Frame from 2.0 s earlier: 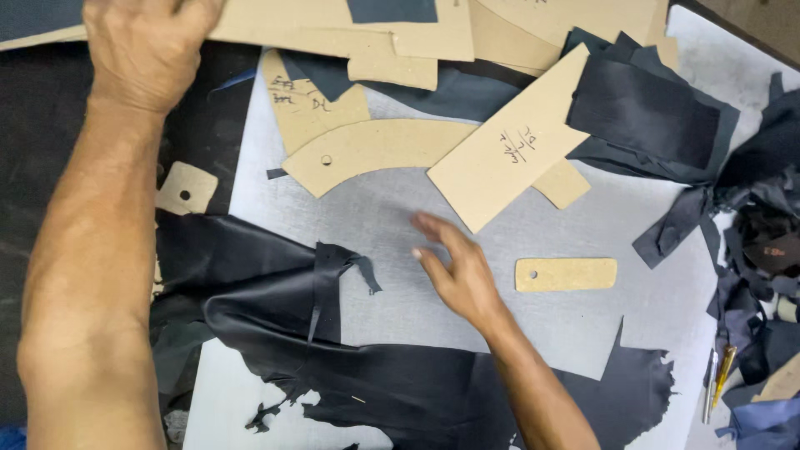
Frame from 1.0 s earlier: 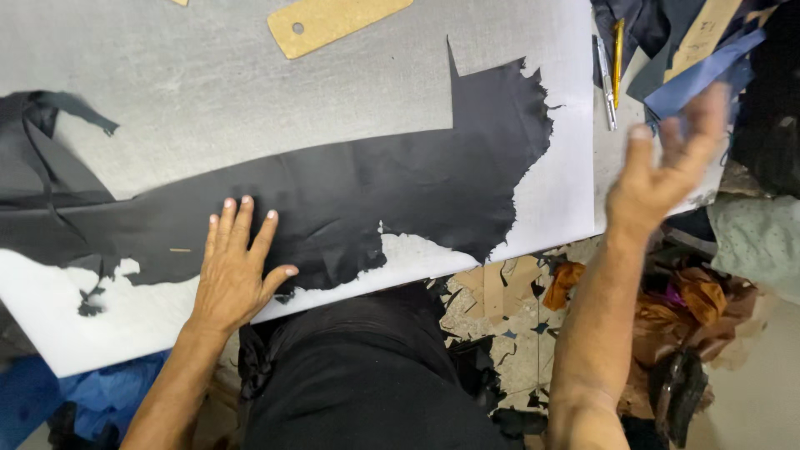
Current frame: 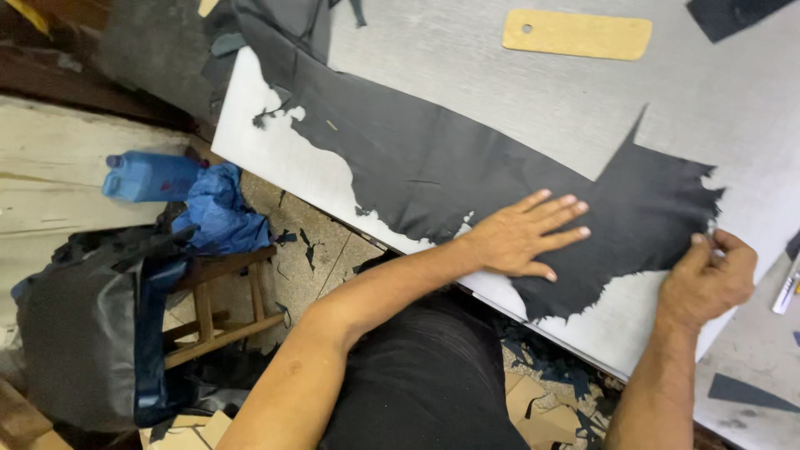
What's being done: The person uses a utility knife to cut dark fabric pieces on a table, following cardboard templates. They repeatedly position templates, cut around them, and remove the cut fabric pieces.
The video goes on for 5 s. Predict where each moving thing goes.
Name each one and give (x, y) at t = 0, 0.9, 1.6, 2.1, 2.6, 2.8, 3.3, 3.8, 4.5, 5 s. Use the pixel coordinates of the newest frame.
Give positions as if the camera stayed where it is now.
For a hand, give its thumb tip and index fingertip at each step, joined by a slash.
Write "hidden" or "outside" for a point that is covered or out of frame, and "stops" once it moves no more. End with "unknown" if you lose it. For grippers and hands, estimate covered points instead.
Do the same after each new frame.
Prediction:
large black fabric sheet: (462, 175) (447, 171) (390, 135) (405, 206) stops
large rectangular cardboard template: outside outside outside outside outside (297, 19) (443, 155) (415, 147) (413, 133) (415, 144)
right hand: (699, 252)/(711, 246) (399, 173)/(449, 140) (364, 168)/(401, 127) (350, 175)/(387, 136) (373, 225)/(379, 218) (436, 272)/(440, 267) (517, 206)/(544, 193) (483, 222)/(489, 207) (501, 200)/(501, 183) (484, 219)/(483, 205)

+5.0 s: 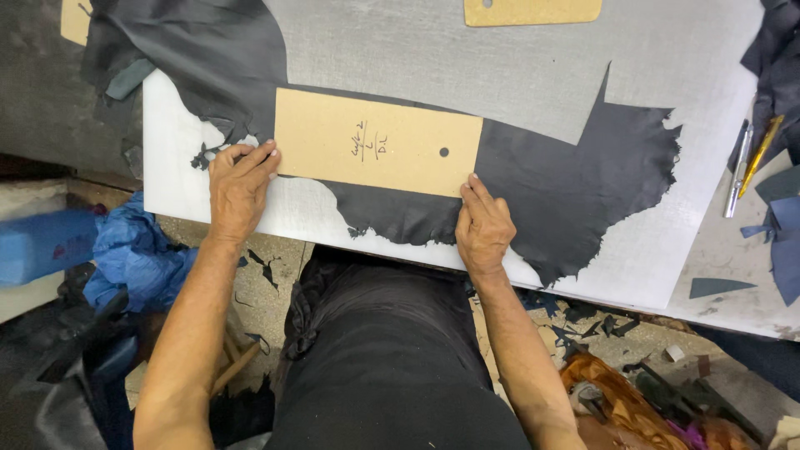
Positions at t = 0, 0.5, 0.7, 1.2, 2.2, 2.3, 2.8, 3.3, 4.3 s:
large rectangular cardboard template: (378, 141) (361, 145) (361, 145) (388, 150) (407, 156) (403, 153) (382, 152) (385, 160) (446, 176)
silver utility knife: (739, 170) (739, 170) (743, 148) (602, 132) (320, 98) (358, 105) (495, 147) (473, 233) (302, 191)
left hand: (274, 172)/(278, 152) (258, 186)/(260, 168) (302, 217)/(302, 197) (360, 198)/(352, 164) (363, 183)/(353, 138) (360, 184)/(352, 141) (434, 185)/(443, 138) (460, 198)/(476, 147) (385, 125)/(395, 130)
right hand: (468, 200)/(465, 187) (591, 186)/(601, 167) (734, 168)/(756, 150) (691, 164)/(697, 147) (359, 127)/(334, 97) (399, 136)/(375, 108) (497, 170)/(501, 148) (472, 238)/(480, 221) (299, 203)/(304, 184)

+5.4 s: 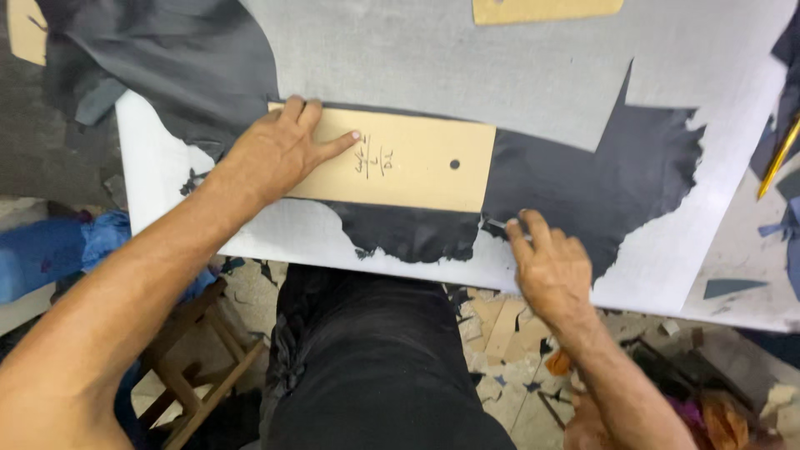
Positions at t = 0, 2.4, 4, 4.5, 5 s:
large rectangular cardboard template: (381, 159) (583, 11) stops
silver utility knife: (502, 226) (491, 128) outside outside (702, 201)
right hand: (527, 246)/(515, 223) (497, 110)/(503, 113) outside outside (718, 201)/(728, 171)

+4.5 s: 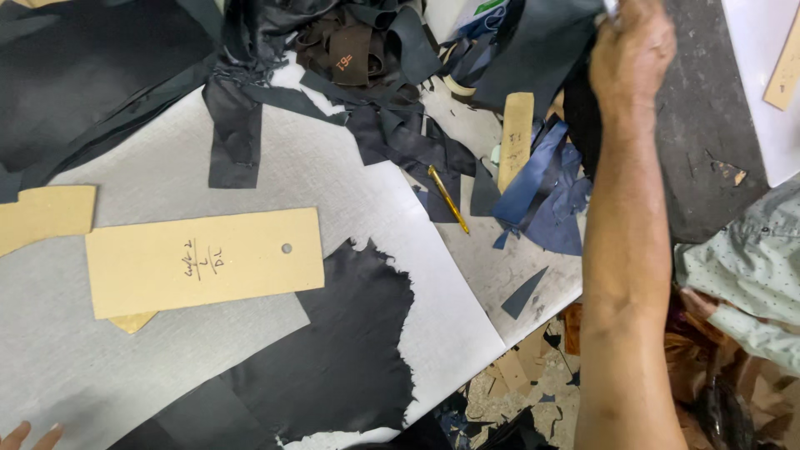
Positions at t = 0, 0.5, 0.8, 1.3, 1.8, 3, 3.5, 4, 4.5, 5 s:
large rectangular cardboard template: (206, 262) (206, 262) (206, 262) (206, 262) (206, 262) (206, 262) (206, 262) (230, 230) (261, 222) (396, 244)
silver utility knife: (611, 8) (413, 292) (434, 303) (433, 116) (446, 345) (441, 237) (390, 210) (342, 185) (422, 151) (583, 303)
dark rectangular fabric panel: (544, 44) (454, 148) (409, 195) (408, 148) (387, 315) (341, 258) hidden hidden hidden hidden
left hand: (82, 422)/(80, 395) (257, 354)/(258, 321) (329, 284)/(300, 254) (320, 279)/(299, 248) (383, 338)/(368, 278) (258, 303)/(239, 280) (267, 378)/(262, 362) outside outside outside
right hand: (613, 23)/(615, 7) (430, 277)/(408, 261) (425, 298)/(420, 278) (456, 136)/(456, 119) (420, 315)/(406, 301) (413, 247)/(419, 239) (401, 193)/(413, 163) (348, 218)/(347, 160) (405, 182)/(414, 176) (542, 288)/(545, 282)

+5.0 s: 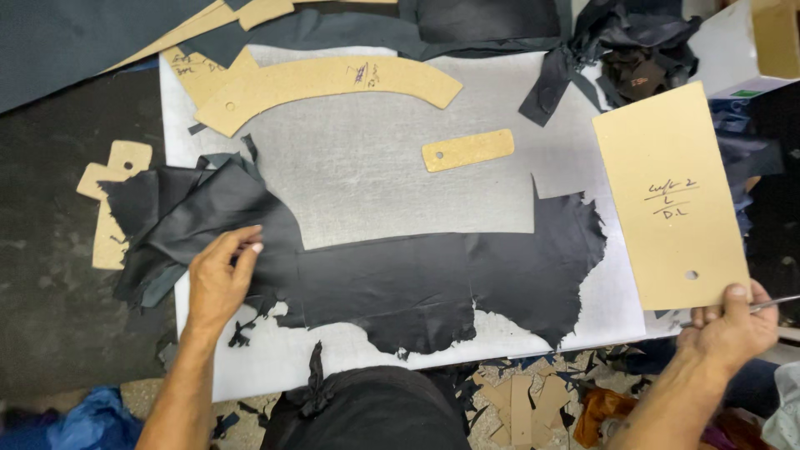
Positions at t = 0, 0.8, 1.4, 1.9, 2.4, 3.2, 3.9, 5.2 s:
large rectangular cardboard template: (671, 198) (558, 199) (392, 276) (404, 291) hidden hidden (440, 120) (440, 120)
small rounded cardboard template: (468, 150) (468, 150) (468, 150) (468, 150) (468, 150) (468, 150) (461, 155) (406, 274)
silver utility knife: (772, 302) (658, 271) (483, 247) (588, 351) (597, 305) (462, 296) (475, 148) (456, 255)
small ragged black fabric strip: hidden hidden hidden (434, 332) (434, 332) (439, 335) (401, 288) (403, 304)
left hand: (257, 248)/(256, 230) (216, 250)/(213, 232) (384, 305)/(379, 266) (385, 298)/(372, 278) (377, 216)/(379, 212) (358, 326)/(350, 318) (333, 279)/(330, 274) (451, 328)/(438, 280)
right hand: (734, 285)/(740, 281) (633, 261)/(636, 260) (478, 257)/(485, 243) (571, 346)/(578, 340) (584, 309)/(587, 300) (464, 301)/(469, 285) (483, 157)/(476, 138) (463, 280)/(461, 259)

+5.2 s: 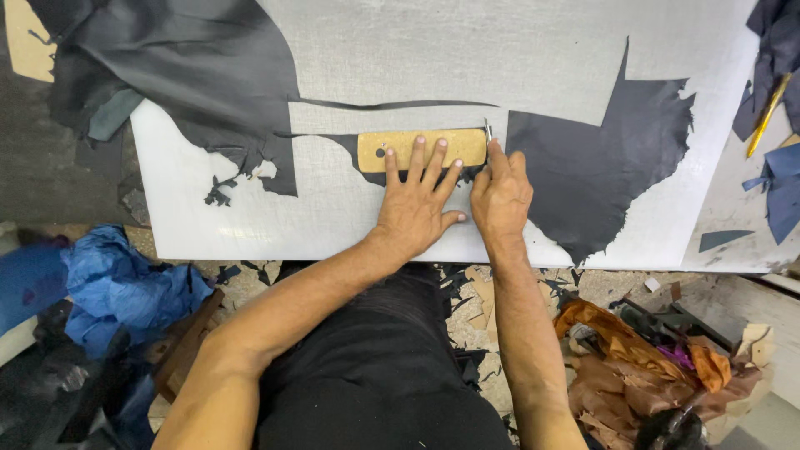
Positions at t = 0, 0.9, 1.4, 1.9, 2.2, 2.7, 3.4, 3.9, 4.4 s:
large black fabric sheet: (594, 169) (594, 169) (594, 169) (594, 169) (594, 169) (594, 169) (564, 170) (558, 156) (553, 122)
small rounded cardboard template: (422, 149) (450, 153) (456, 157) (446, 160) (441, 161) (445, 135) outside stops
silver utility knife: (490, 135) (373, 178) (427, 176) (487, 173) (513, 172) (559, 250) (657, 118) (637, 123) (627, 127)
left hand: (464, 220)/(461, 162) (445, 146)/(429, 140) (418, 156)/(450, 145) (398, 159)/(444, 149) (397, 162)/(439, 145) (466, 151)/(456, 137) (485, 126)/(474, 96) (474, 100)/(464, 94) (541, 148)/(530, 83)
right hand: (490, 167)/(494, 140) (375, 186)/(373, 171) (417, 199)/(389, 174) (443, 184)/(413, 171) (548, 186)/(527, 169) (559, 249)/(565, 233) (636, 132)/(664, 110) (604, 127)/(608, 126) (616, 129)/(627, 133)

